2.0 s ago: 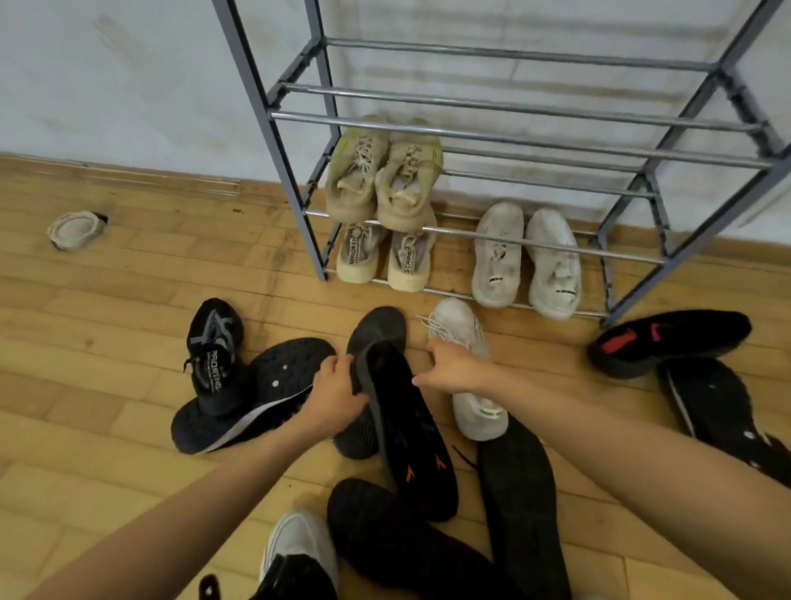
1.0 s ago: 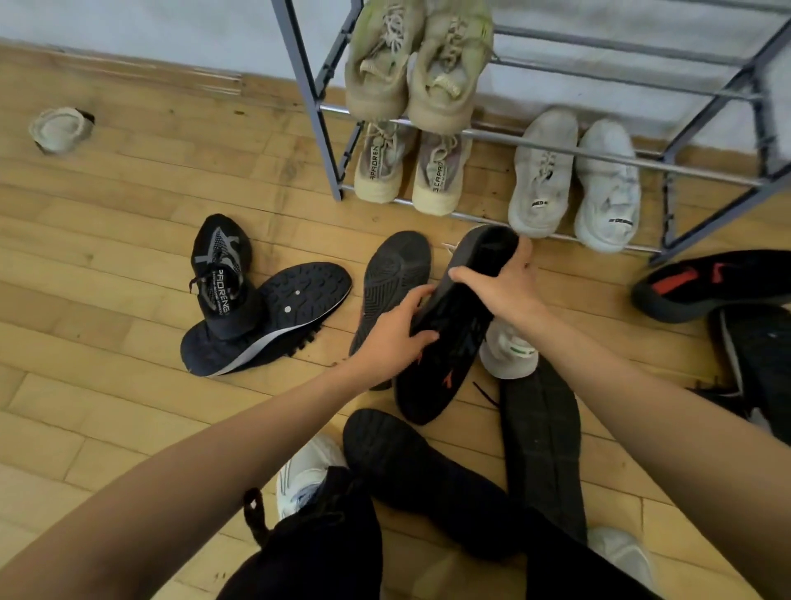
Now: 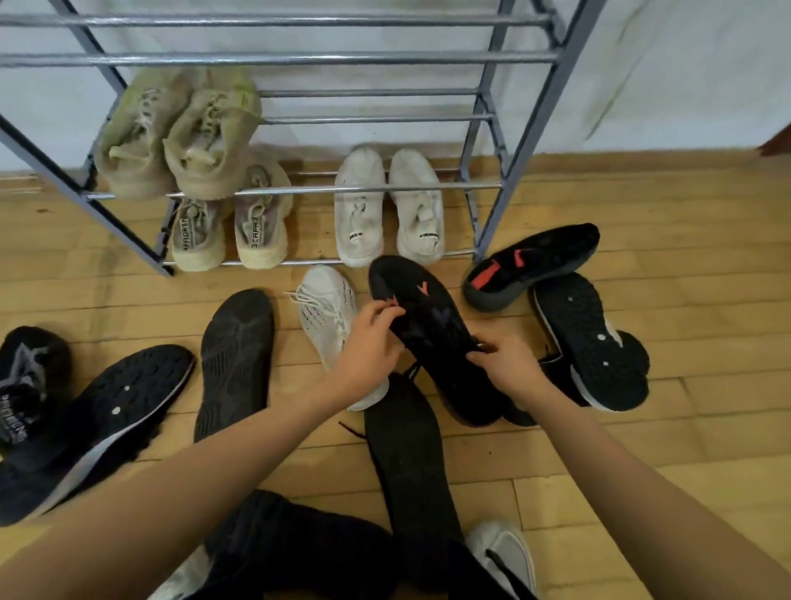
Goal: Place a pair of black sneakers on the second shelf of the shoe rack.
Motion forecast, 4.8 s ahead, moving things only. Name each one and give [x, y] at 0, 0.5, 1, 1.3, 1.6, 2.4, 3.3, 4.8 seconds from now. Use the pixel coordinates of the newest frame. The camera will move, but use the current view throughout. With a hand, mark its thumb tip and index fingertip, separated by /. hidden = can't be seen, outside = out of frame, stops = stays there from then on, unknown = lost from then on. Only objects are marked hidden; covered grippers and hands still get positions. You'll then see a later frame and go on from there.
black sneaker with orange marks: [436, 339] [415, 323] [342, 349] [343, 350] [343, 353] [338, 351] [335, 322] [334, 351]
black sneaker with orange marks: [412, 470] [412, 470] [412, 470] [412, 470] [412, 470] [412, 470] [412, 470] [412, 346]
black sneaker with white stripes: [315, 542] [315, 542] [315, 547] [308, 543] [277, 415] [241, 377] [224, 370] [224, 370]
left hand: [400, 343]/[402, 306] [394, 376]/[398, 340] [252, 534]/[281, 477] [256, 512]/[280, 475] [239, 392]/[265, 370] [243, 388]/[214, 373] [354, 364]/[334, 343] [344, 400]/[326, 376]
right hand: [467, 351]/[463, 338] [441, 351]/[439, 337] [368, 355]/[373, 355] [368, 355]/[376, 360] [370, 354]/[374, 358] [358, 348]/[363, 343] [366, 346]/[359, 337] [427, 384]/[454, 354]

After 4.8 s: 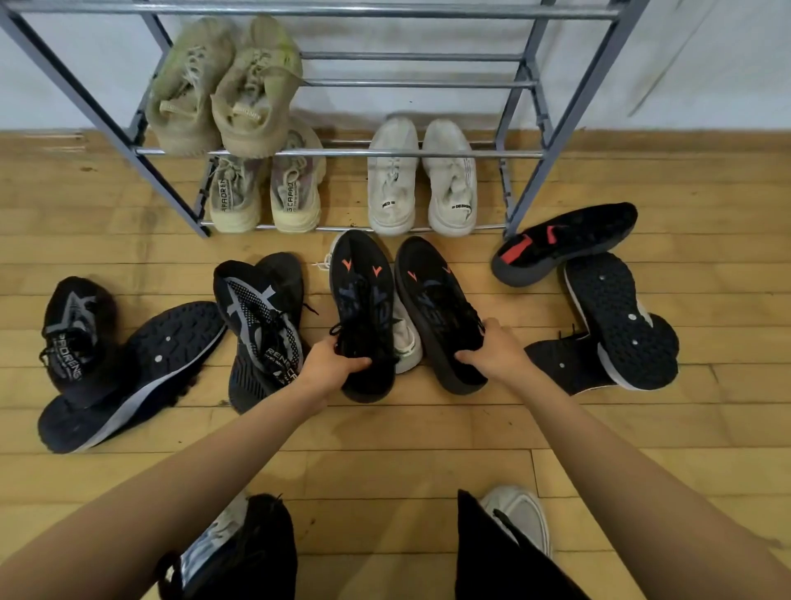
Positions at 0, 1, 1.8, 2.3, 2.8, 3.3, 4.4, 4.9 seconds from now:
black sneaker with orange marks: [363, 314] [386, 291] [412, 305] [449, 311] [457, 305] [452, 315] [499, 200] [493, 53]
black sneaker with orange marks: [439, 314] [470, 306] [481, 292] [375, 266] [364, 281] [369, 300] [370, 188] [399, 80]
left hand: [372, 361]/[354, 338] [378, 355]/[366, 315] [399, 349]/[381, 322] [376, 314]/[356, 295] [363, 343]/[337, 313] [370, 359]/[343, 328] [368, 278]/[337, 237] [393, 144]/[387, 122]
right hand: [453, 351]/[480, 325] [489, 349]/[497, 331] [518, 347]/[520, 334] [464, 298]/[466, 299] [466, 349]/[486, 333] [462, 376]/[505, 332] [488, 293]/[517, 254] [480, 103]/[515, 75]

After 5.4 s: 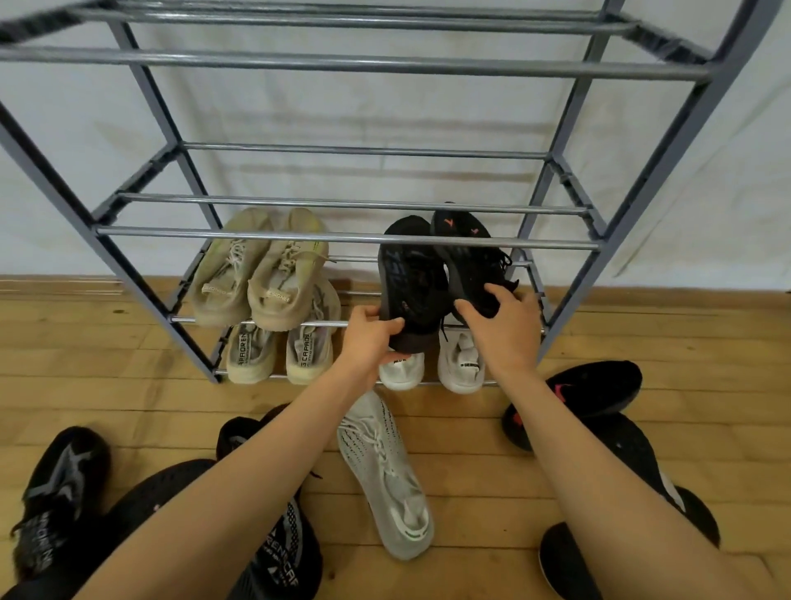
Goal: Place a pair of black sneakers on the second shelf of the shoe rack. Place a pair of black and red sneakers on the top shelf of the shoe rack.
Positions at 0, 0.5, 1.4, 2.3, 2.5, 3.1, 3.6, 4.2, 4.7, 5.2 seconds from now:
black sneaker with orange marks: [473, 261] [478, 274] stops
black and red sneaker: [576, 396] [576, 396] [576, 396] [577, 399] [563, 404] [440, 439] [462, 465] [470, 475] stops
white knit sneaker with black sole: [637, 464] [637, 464] [637, 464] [639, 482] [633, 493] [574, 522] [529, 473] [484, 472] [513, 474] [562, 491]
left hand: [402, 323]/[387, 310] [394, 316]/[383, 304] [502, 428]/[490, 381] [559, 451]/[537, 417] [553, 451]/[529, 423] [439, 499]/[406, 470] [465, 544]/[451, 520] [384, 536]/[396, 496] [414, 546]/[408, 502] [410, 536]/[403, 514]
right hand: [462, 294]/[490, 277] [456, 316]/[486, 297] [555, 402]/[578, 362] [614, 507]/[654, 463] [610, 506]/[647, 471] [566, 501]/[570, 516] [561, 473]/[526, 463] [487, 496]/[486, 479] [540, 493]/[544, 454] [517, 490]/[525, 469]

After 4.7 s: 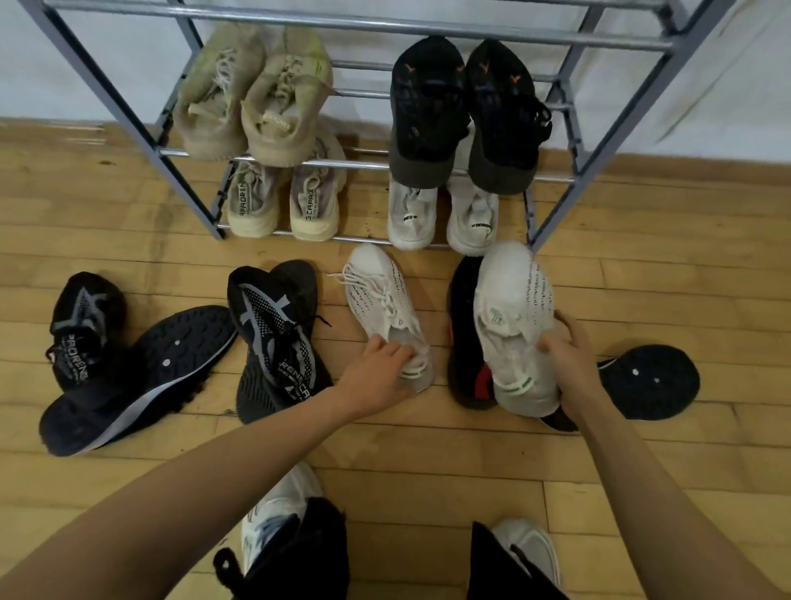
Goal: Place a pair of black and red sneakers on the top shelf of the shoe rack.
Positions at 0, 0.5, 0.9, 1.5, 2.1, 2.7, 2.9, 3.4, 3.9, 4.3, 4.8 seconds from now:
black sneaker with white stripes: [279, 338] [279, 338] [279, 338] [298, 340] [333, 340] [331, 342] [329, 346] [330, 347] [328, 340] stops
black and red sneaker: [468, 332] [468, 332] [482, 316] [482, 319] [471, 329] [471, 329] [471, 329] [471, 329] [471, 329] [471, 329] [481, 328]
black and red sneaker: [293, 294] [293, 294] [293, 294] [293, 294] [282, 341] [261, 335] [246, 315] [259, 341] [318, 305] [443, 310] [544, 307]
white knit sneaker with black sole: [517, 328] [564, 342] stops
left hand: [418, 382]/[413, 348] [415, 373]/[409, 358] [375, 376]/[381, 359] [294, 358]/[304, 325] [280, 349]/[266, 317] [249, 368]/[242, 336] [213, 354]/[246, 340] [266, 386]/[242, 381] [316, 359]/[312, 343] [444, 356]/[435, 338] [496, 374]/[454, 334]
right hand: [543, 340]/[551, 309] [521, 336]/[531, 321] [464, 376]/[463, 364] [463, 370]/[466, 349] [332, 403]/[336, 335] [334, 394]/[333, 350] [331, 392]/[338, 360] [336, 383]/[337, 357] [347, 333]/[350, 314] [464, 370]/[464, 308] [579, 366]/[583, 303]

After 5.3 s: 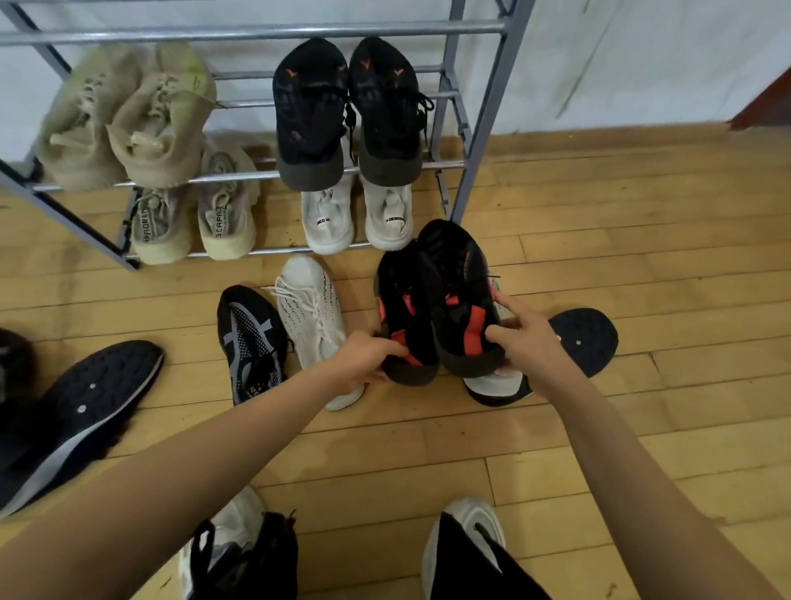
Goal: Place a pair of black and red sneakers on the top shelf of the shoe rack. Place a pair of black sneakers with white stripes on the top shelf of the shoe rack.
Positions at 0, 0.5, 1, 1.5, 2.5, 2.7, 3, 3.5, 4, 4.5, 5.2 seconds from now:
black sneaker with white stripes: [15, 377] [15, 377] [15, 377] [15, 377] [15, 377] [15, 377] [15, 377] [15, 377] [15, 377] [15, 377] outside
black and red sneaker: [405, 312] [354, 308] [226, 174] outside outside outside outside outside stops
black and red sneaker: [459, 297] [465, 282] [484, 206] outside outside outside outside outside stops
black sneaker with white-edged sole: [72, 421] [72, 421] [72, 421] [72, 421] [72, 421] [72, 421] [72, 421] [72, 421] [72, 421] [72, 421] [27, 426]
left hand: [408, 353]/[402, 346] [333, 312]/[332, 318] [113, 204]/[151, 199] outside outside outside outside outside [87, 360]/[83, 314] [37, 407]/[14, 371] outside/[15, 374]
right hand: [486, 333]/[483, 285] [496, 304]/[492, 253] [570, 253]/[538, 151] [235, 1]/outside outside outside outside [52, 62]/outside [176, 315]/[143, 280] [128, 380]/[132, 342] [120, 378]/[168, 350]

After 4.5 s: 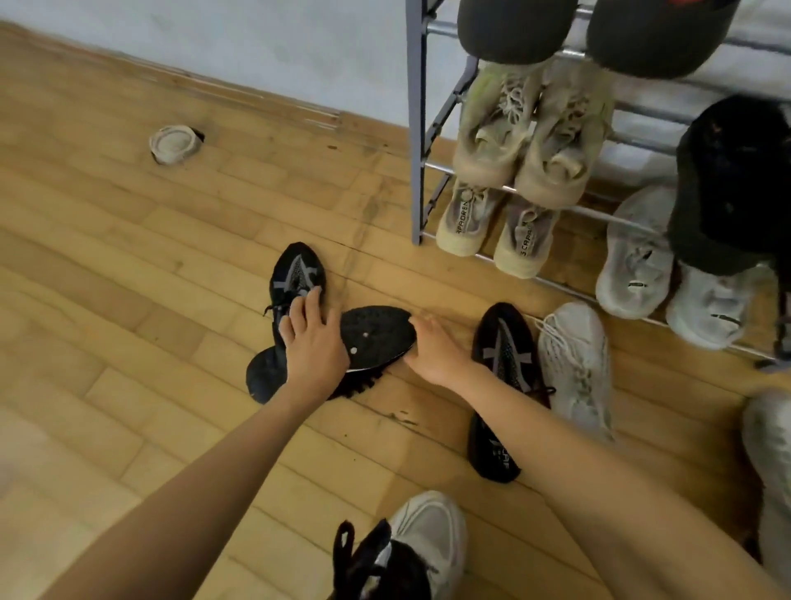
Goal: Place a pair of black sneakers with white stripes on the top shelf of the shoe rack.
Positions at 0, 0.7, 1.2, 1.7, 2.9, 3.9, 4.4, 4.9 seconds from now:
black sneaker with white stripes: [506, 386] [506, 386] [506, 386] [498, 387] [610, 366] outside outside outside
black sneaker with white stripes: [297, 297] [309, 293] [373, 304] [375, 310] [481, 327] outside outside outside
black sneaker with white-edged sole: [340, 350] [333, 355] [420, 358] [455, 506] stops
left hand: [338, 341]/[333, 303] [325, 321]/[338, 307] [383, 347]/[397, 345] [420, 349]/[376, 353] [467, 384]/[444, 341] outside outside outside
right hand: [400, 351]/[407, 316] [386, 342]/[419, 332] [475, 295]/[481, 276] [470, 410]/[512, 382] [604, 457]/[633, 344] outside outside outside

